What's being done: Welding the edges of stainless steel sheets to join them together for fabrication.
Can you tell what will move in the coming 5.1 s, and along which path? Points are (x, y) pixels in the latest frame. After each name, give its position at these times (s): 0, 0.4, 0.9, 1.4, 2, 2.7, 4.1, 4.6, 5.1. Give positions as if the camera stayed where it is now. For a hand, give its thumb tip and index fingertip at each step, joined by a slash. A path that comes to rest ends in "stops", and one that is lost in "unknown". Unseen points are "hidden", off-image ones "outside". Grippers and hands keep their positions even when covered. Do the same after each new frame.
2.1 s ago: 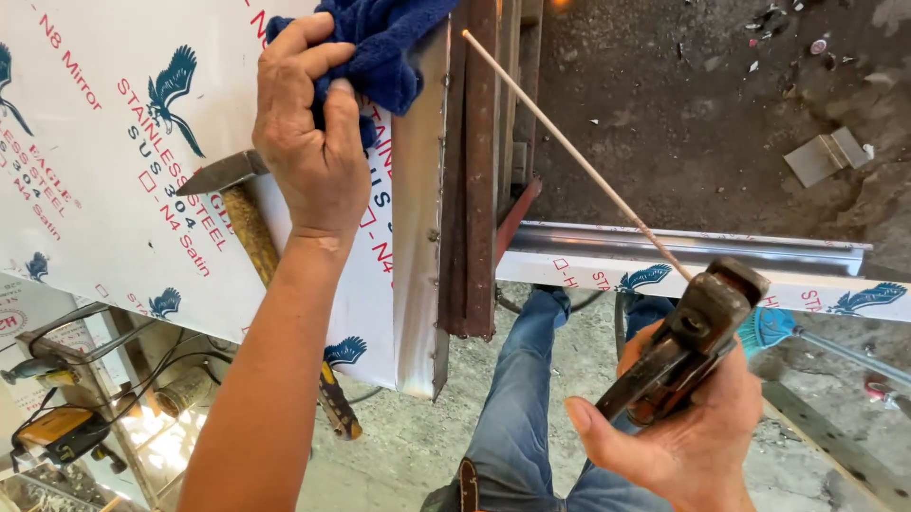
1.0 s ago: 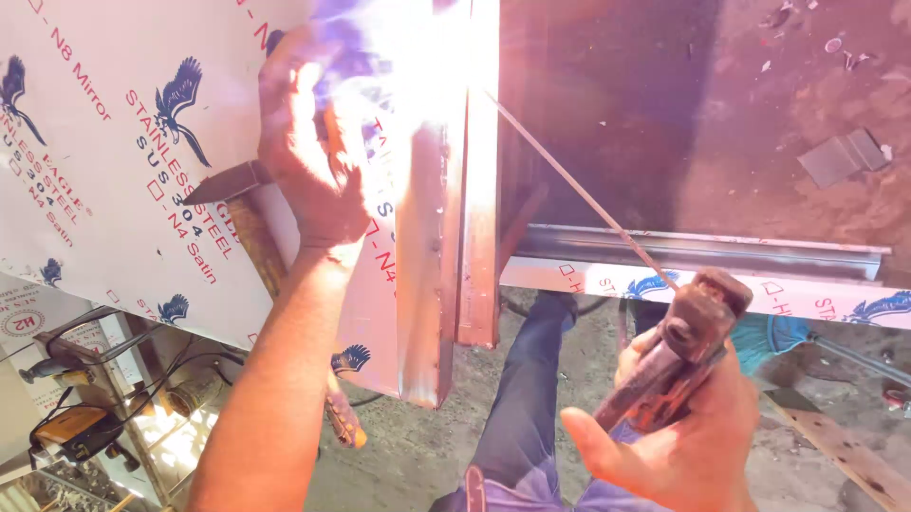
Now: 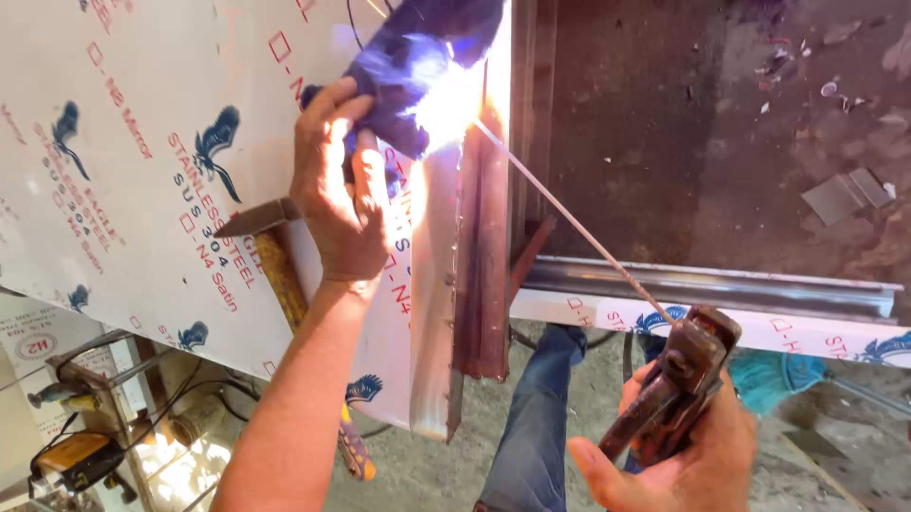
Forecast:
blue cloth: (416, 68) (414, 77) (394, 125) (389, 155) (392, 152) (395, 145) (396, 196) (390, 188) (387, 188)
welding electrode holder with rod: (675, 384) (682, 415) (686, 442) (672, 447) (666, 443) (664, 440) (674, 492) (649, 454) (644, 444)
left hand: (361, 134)/(364, 104) (367, 146)/(371, 116) (359, 161)/(366, 132) (357, 175)/(364, 155) (356, 179)/(365, 157) (356, 179)/(363, 151) (362, 203)/(368, 189) (353, 200)/(360, 184) (352, 199)/(358, 181)
right hand: (581, 445)/(652, 378) (588, 454)/(660, 377) (579, 481)/(650, 424) (573, 491)/(646, 431) (571, 487)/(636, 433) (570, 488)/(634, 434) outside/(642, 475) (556, 498)/(632, 431) (555, 493)/(627, 428)

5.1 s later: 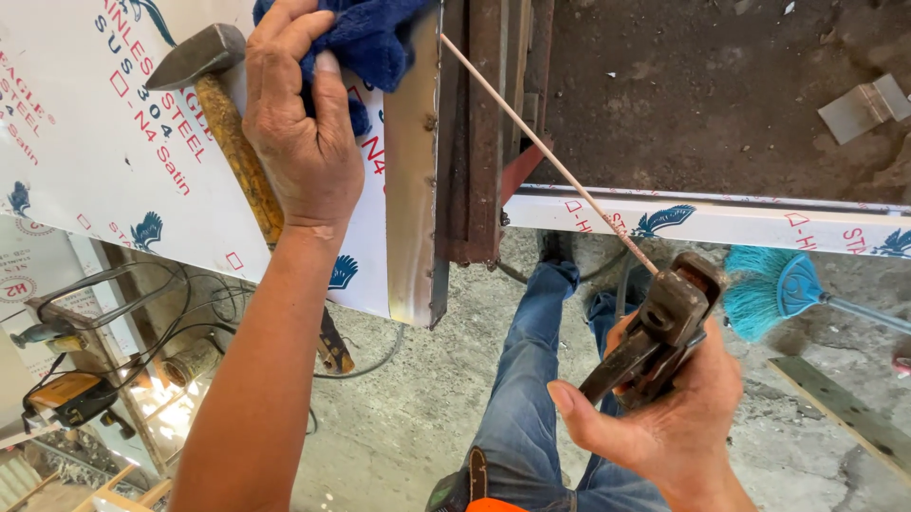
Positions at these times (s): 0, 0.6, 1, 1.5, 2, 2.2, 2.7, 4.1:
blue cloth: (364, 40) (354, 35) (368, 53) (364, 50) (360, 61) (364, 65) (371, 104) (367, 118)
welding electrode holder with rod: (658, 331) (662, 333) (687, 370) (676, 375) (673, 374) (690, 392) (691, 404) (703, 421)
left hand: (322, 53)/(329, 26) (332, 77)/(317, 16) (315, 71)/(328, 43) (304, 48)/(315, 21) (305, 64)/(311, 37) (308, 63)/(311, 41) (321, 97)/(323, 78) (315, 121)/(321, 98)
right hand: (559, 388)/(638, 318) (561, 395)/(634, 333) (580, 419)/(650, 353) (578, 428)/(646, 360) (572, 432)/(644, 360) (581, 439)/(649, 369) (586, 451)/(652, 383) (599, 467)/(659, 398)

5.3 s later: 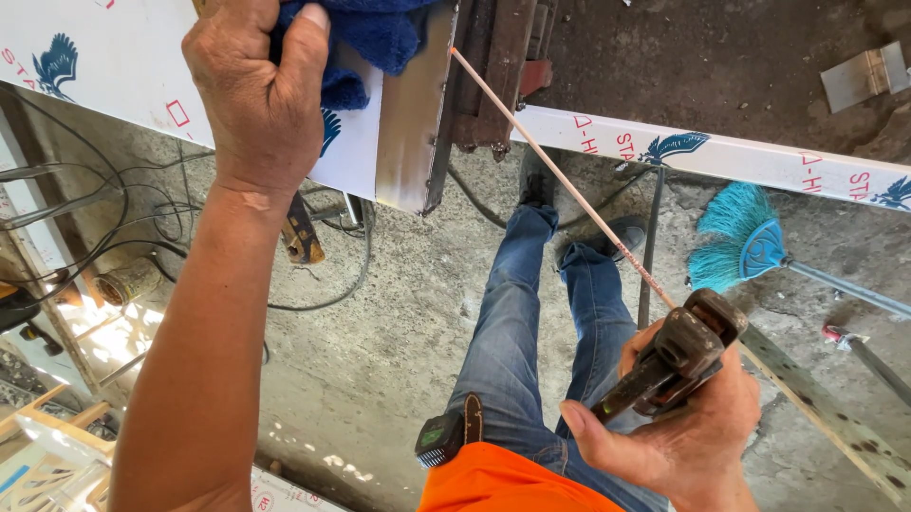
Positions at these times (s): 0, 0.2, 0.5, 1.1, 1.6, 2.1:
blue cloth: (370, 36) (368, 33) (365, 30) (357, 37) (369, 57) (372, 60)
welding electrode holder with rod: (675, 356) (671, 357) (669, 356) (686, 370) (680, 376) (672, 371)
left hand: (302, 23)/(310, 27) (301, 18)/(311, 18) (294, 28)/(316, 6) (300, 26)/(300, 26) (281, 60)/(320, 33) (287, 60)/(321, 39)
right hand: (568, 403)/(654, 339) (567, 405)/(648, 343) (567, 405)/(647, 341) (584, 416)/(652, 349) (582, 423)/(654, 355) (577, 419)/(650, 353)

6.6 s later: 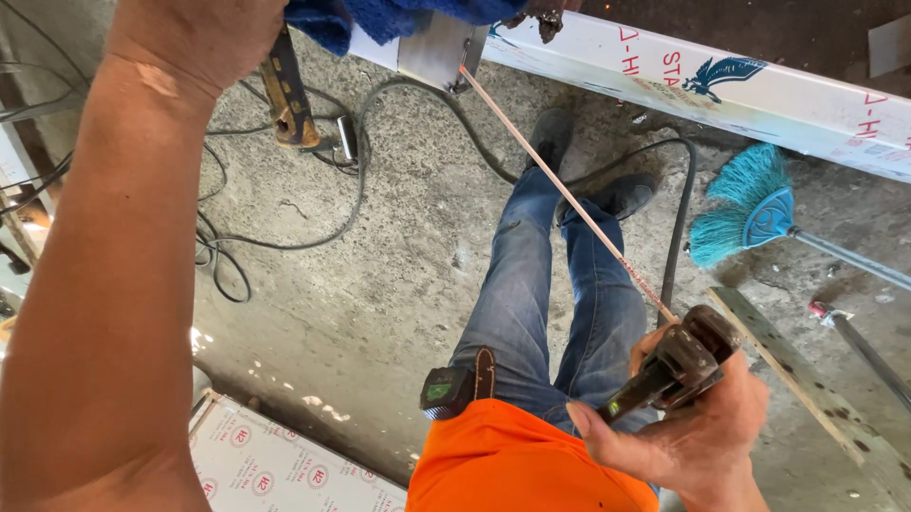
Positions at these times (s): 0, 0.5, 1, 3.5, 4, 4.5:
welding electrode holder with rod: (675, 367) (683, 371) (732, 364) (737, 405) (759, 421) (737, 409)
right hand: (580, 406)/(670, 337) (580, 403)/(657, 346) (621, 397)/(696, 355) (665, 367)/(709, 392) (683, 387)/(713, 414) (659, 378)/(706, 406)

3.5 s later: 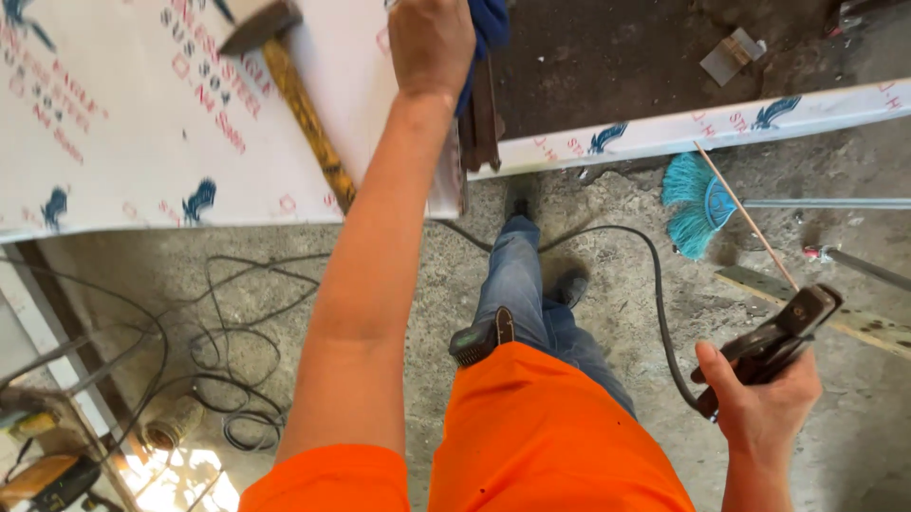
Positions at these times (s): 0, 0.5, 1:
blue cloth: (488, 28) (469, 44) (449, 60)
welding electrode holder with rod: (769, 348) (796, 356) (775, 354)
right hand: (704, 344)/(746, 349) (728, 355)/(762, 366) (707, 356)/(753, 362)

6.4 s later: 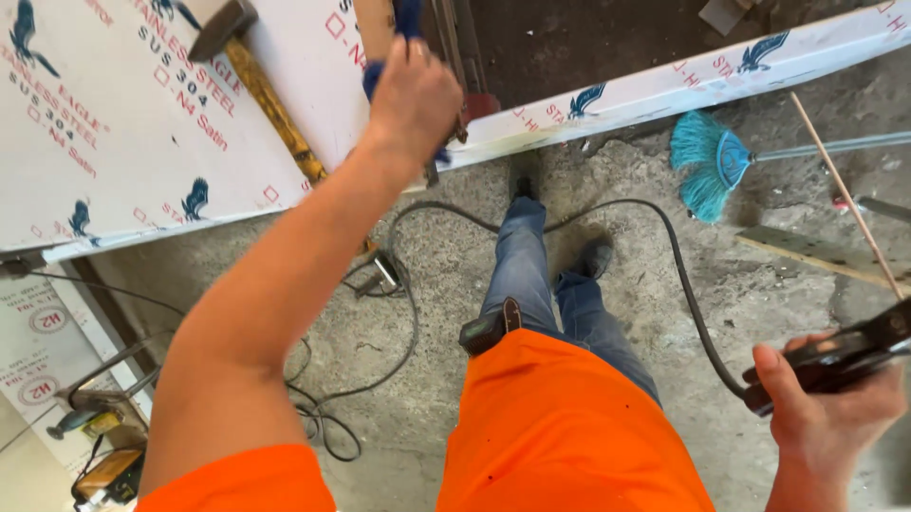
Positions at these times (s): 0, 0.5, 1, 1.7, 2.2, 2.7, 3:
blue cloth: (406, 28) outside outside (424, 376) (407, 376) (398, 421) (420, 442)
welding electrode holder with rod: (837, 358) (818, 357) (818, 303) (748, 364) (656, 436) (495, 463) (475, 462)
right hand: (760, 353)/(808, 361) (746, 353)/(779, 363) (740, 309)/(783, 311) (689, 374)/(733, 363) (609, 443)/(650, 438) (474, 486)/(506, 471) (456, 489)/(486, 470)

